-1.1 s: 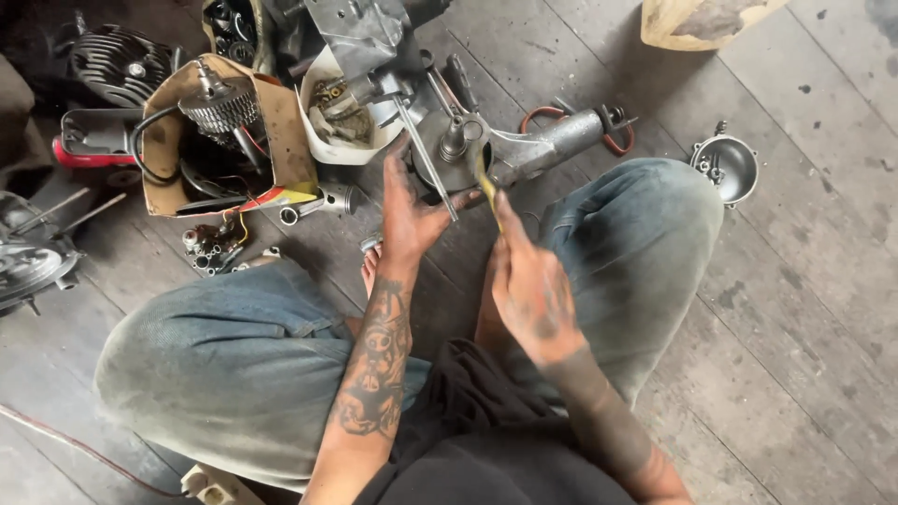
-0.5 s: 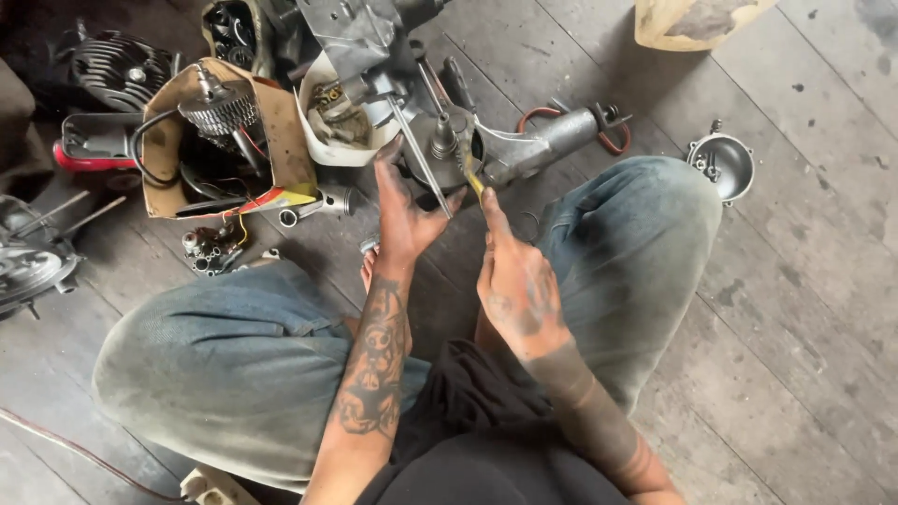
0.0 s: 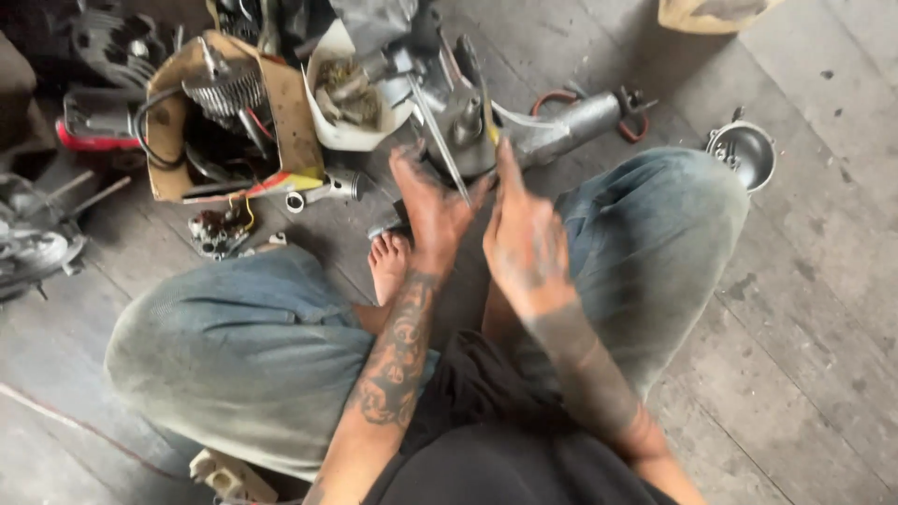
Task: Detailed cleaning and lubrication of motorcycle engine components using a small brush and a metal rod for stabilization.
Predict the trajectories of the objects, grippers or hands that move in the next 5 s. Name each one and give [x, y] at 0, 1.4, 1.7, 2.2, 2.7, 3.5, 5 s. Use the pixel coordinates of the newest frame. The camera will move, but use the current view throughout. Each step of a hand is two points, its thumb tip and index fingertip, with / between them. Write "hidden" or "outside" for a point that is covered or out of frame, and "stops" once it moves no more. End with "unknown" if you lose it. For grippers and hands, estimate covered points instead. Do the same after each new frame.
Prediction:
yellow-handled small brush: [494, 136] [496, 169] [508, 168] [501, 158] [484, 204] [497, 156] [503, 153]
left hand: [495, 181]/[427, 147] [478, 180]/[417, 139] [486, 181]/[430, 120] [491, 179]/[426, 129] [464, 180]/[425, 132] [496, 173]/[428, 136] [493, 177]/[438, 146]
right hand: [506, 207]/[503, 143] [513, 225]/[505, 177] [523, 229]/[512, 172] [515, 211]/[509, 154] [517, 253]/[494, 210] [517, 226]/[508, 165] [523, 226]/[515, 164]

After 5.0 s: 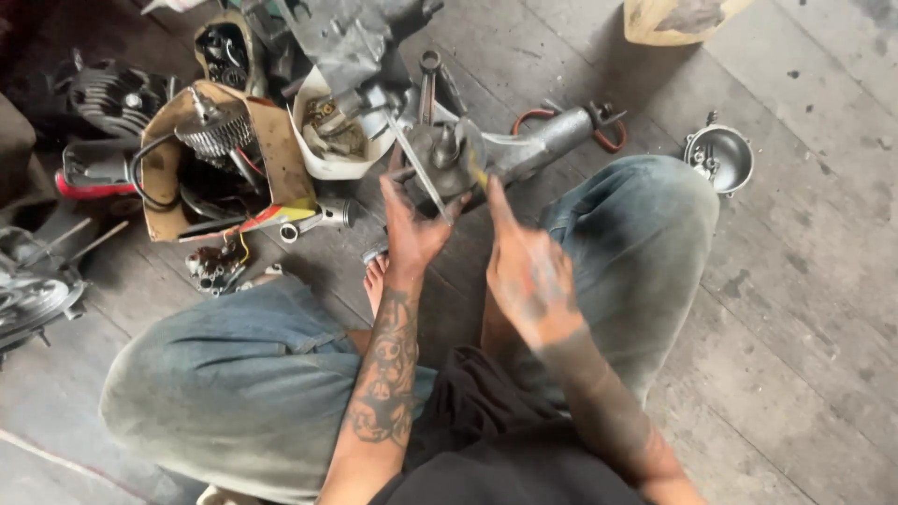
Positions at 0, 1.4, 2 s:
yellow-handled small brush: [480, 175] [475, 160] [643, 149]
right hand: [506, 244]/[494, 184] [503, 242]/[487, 174] [667, 207]/[662, 181]

